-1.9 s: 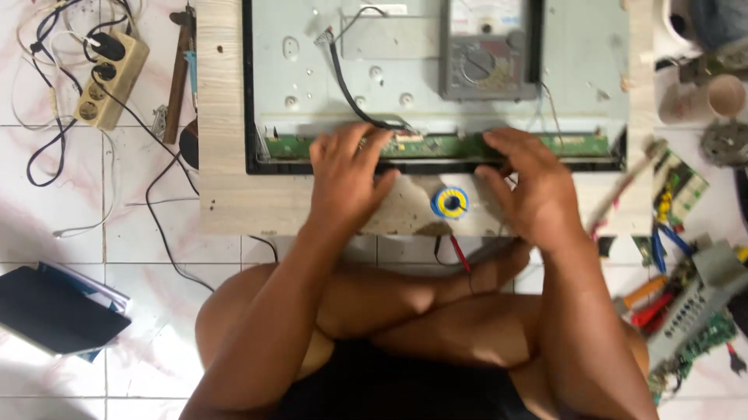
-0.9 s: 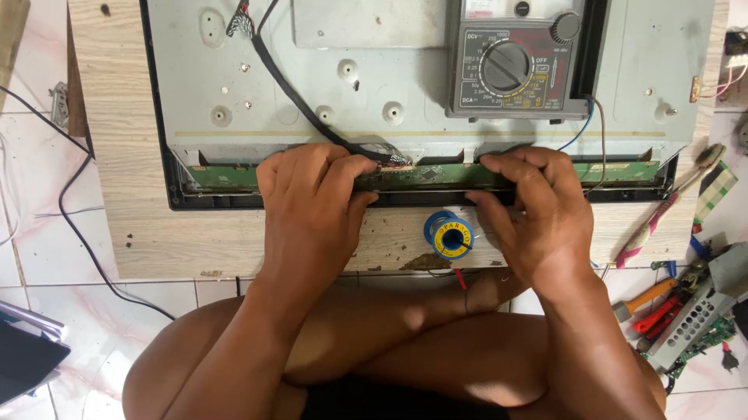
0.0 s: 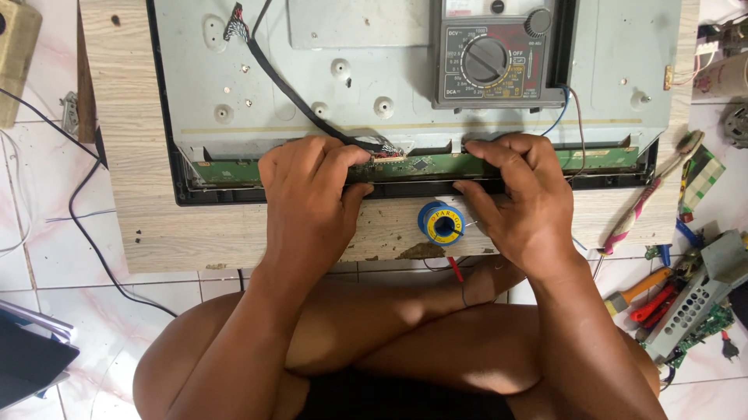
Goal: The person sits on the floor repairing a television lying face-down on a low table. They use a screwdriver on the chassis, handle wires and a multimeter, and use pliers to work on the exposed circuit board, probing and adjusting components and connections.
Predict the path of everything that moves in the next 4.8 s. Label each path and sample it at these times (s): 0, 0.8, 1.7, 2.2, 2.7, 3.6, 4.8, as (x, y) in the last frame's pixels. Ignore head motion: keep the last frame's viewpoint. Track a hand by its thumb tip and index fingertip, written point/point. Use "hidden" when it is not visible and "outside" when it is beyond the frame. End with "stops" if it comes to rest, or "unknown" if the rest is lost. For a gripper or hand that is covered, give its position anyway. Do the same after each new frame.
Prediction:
left hand: (368, 185)/(365, 157) (370, 190)/(367, 158) (369, 179)/(359, 175) (367, 176)/(359, 179) (359, 172)/(357, 181) (375, 176)/(373, 164) (350, 148)/(344, 120)
right hand: (460, 184)/(476, 145) (460, 182)/(476, 151) (502, 210)/(510, 199) (476, 197)/(485, 190) (473, 197)/(483, 189) (467, 195)/(492, 157) (634, 235)/(634, 232)

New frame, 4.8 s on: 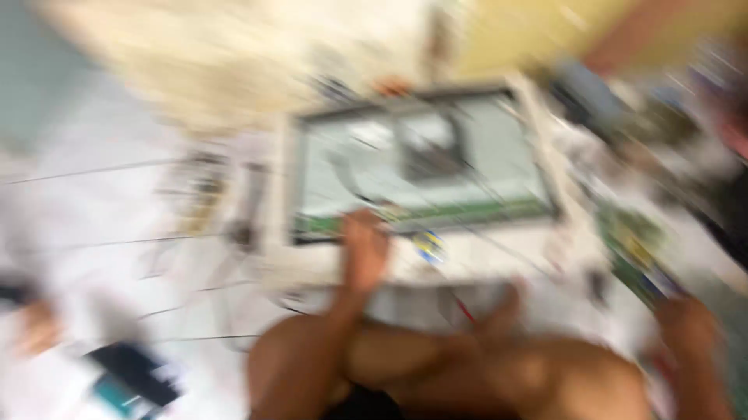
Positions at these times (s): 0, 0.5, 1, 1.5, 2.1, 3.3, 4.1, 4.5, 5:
blue-handled pliers: (663, 283) (663, 290) (664, 297) (664, 304) (635, 294) (426, 212) (430, 219) (430, 210) (423, 214)
left hand: (381, 233)/(376, 218) (384, 245)/(374, 229) (391, 243)/(382, 226) (390, 229)/(378, 212) (401, 242)/(388, 226) (414, 233)/(410, 217) stops

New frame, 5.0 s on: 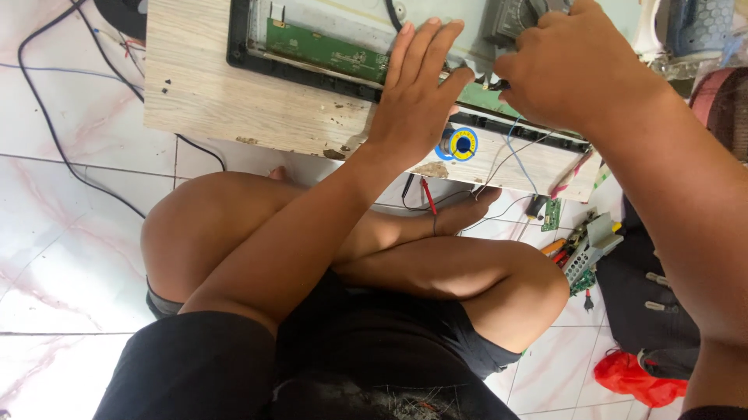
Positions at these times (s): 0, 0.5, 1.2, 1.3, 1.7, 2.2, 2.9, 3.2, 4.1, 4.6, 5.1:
blue-handled pliers: (500, 85) (505, 80) (502, 87) (498, 88) (513, 105) (536, 98) (501, 81) (497, 83) (495, 87) (487, 85) (491, 93)
right hand: (505, 98)/(521, 74) (503, 96)/(523, 65) (499, 102)/(526, 80) (497, 105)/(524, 85) (498, 108)/(518, 103) (522, 114)/(536, 84) (522, 88)/(520, 76) (519, 92)/(517, 75) (516, 87)/(520, 80) (509, 76)/(508, 71) (514, 104)/(517, 102)

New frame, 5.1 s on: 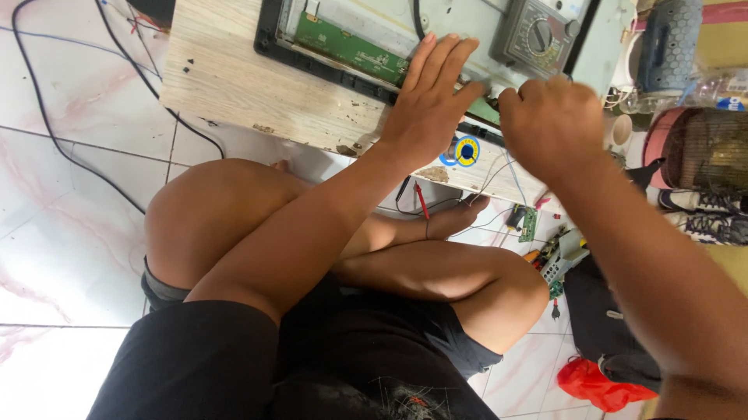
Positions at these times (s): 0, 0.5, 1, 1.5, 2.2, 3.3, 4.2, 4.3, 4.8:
blue-handled pliers: (494, 102) (505, 126) (527, 133) (522, 113) (503, 105) (491, 117) (500, 120) (496, 129) (517, 166)
right hand: (515, 113)/(518, 112) (496, 136)/(509, 109) (507, 137)/(530, 114) (517, 125)/(522, 96) (511, 113)/(518, 96) (496, 128)/(513, 122) (486, 161)/(500, 120) (483, 161)/(496, 123) (534, 168)/(520, 145)

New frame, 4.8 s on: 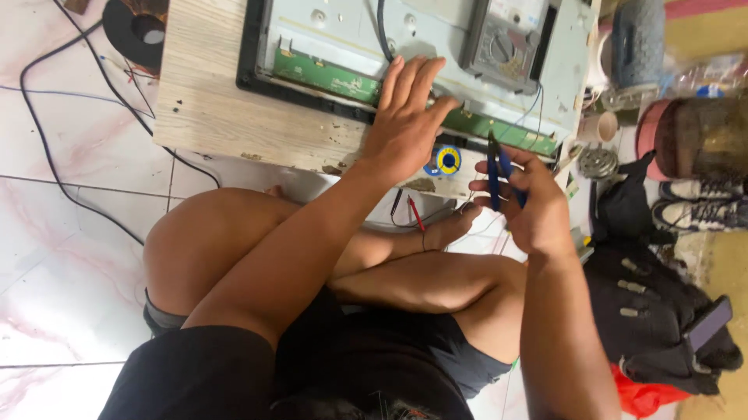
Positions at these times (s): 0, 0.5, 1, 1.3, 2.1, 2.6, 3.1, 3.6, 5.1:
blue-handled pliers: (498, 170) (518, 132) (481, 108) (466, 106) (471, 118) (519, 148) (503, 125) (512, 138) (470, 106)
left hand: (436, 120)/(450, 101) (441, 124)/(456, 103) (435, 118)/(454, 100) (434, 121)/(454, 100) (436, 122)/(455, 101) (445, 126)/(462, 100) (439, 117)/(472, 92) (438, 114)/(464, 96) (431, 115)/(455, 100)
right hand: (514, 171)/(500, 150) (503, 139)/(523, 120) (492, 117)/(488, 91) (483, 95)/(478, 88) (489, 127)/(494, 127) (498, 148)/(519, 130) (493, 133)/(504, 106) (498, 111)/(501, 125) (492, 104)/(478, 93)

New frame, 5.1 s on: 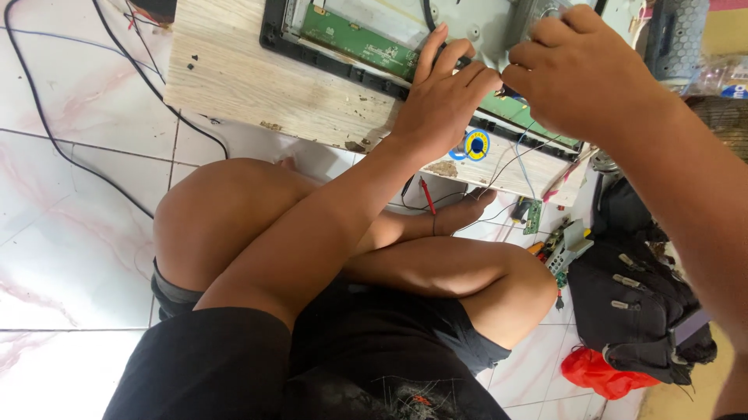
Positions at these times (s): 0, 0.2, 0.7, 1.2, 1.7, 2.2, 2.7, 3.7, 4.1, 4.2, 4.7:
blue-handled pliers: (508, 90) (501, 90) (509, 110) (516, 129) (547, 119) (527, 94) (514, 96) (514, 111) (514, 117) (517, 120) (509, 162)
left hand: (463, 97)/(492, 83) (463, 97)/(484, 90) (470, 97)/(475, 101) (466, 96)/(479, 92) (466, 104)/(502, 80) (465, 95)/(493, 85) (465, 93)/(491, 87) (464, 92)/(487, 85) (466, 96)/(487, 88) stops
right hand: (533, 89)/(519, 77) (523, 88)/(518, 80) (521, 99)/(527, 97) (507, 135)/(519, 112) (538, 132)/(551, 108) (529, 116)/(536, 82) (522, 113)/(523, 85) (502, 114)/(508, 109) (498, 123)/(516, 122) (505, 122)/(515, 126) (517, 150)/(508, 149)

